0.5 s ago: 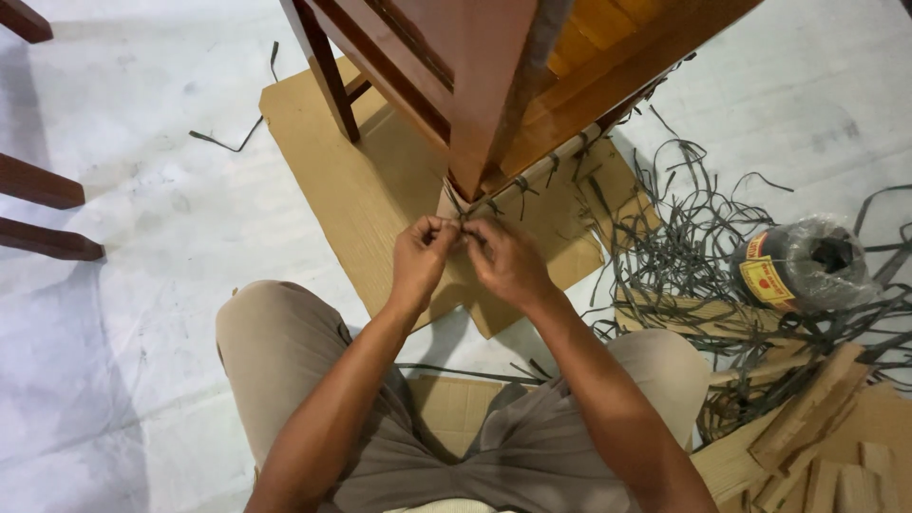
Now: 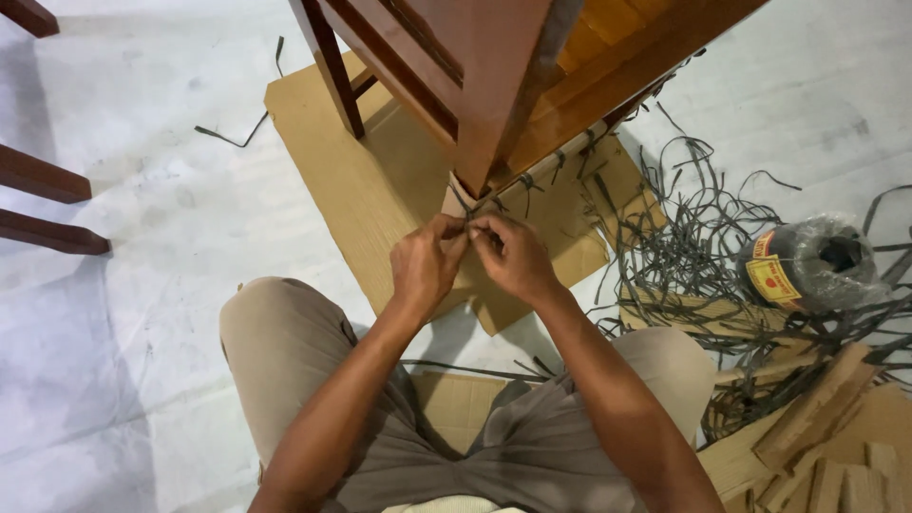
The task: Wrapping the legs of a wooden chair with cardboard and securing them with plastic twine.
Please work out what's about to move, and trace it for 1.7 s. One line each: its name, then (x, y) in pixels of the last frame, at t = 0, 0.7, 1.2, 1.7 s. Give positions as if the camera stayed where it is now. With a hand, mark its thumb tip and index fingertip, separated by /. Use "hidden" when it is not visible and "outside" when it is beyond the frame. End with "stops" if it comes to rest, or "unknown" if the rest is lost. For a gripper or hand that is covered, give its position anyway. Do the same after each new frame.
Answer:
black plastic twine piece: (467, 218) (477, 204) (482, 205) (486, 203)
left hand: (467, 232)/(457, 221) (454, 224)/(451, 219) (453, 218)/(453, 218) (463, 223)/(459, 217)
right hand: (474, 232)/(475, 225) (497, 200)/(500, 190) (516, 199)/(529, 189) (526, 194)/(521, 186)

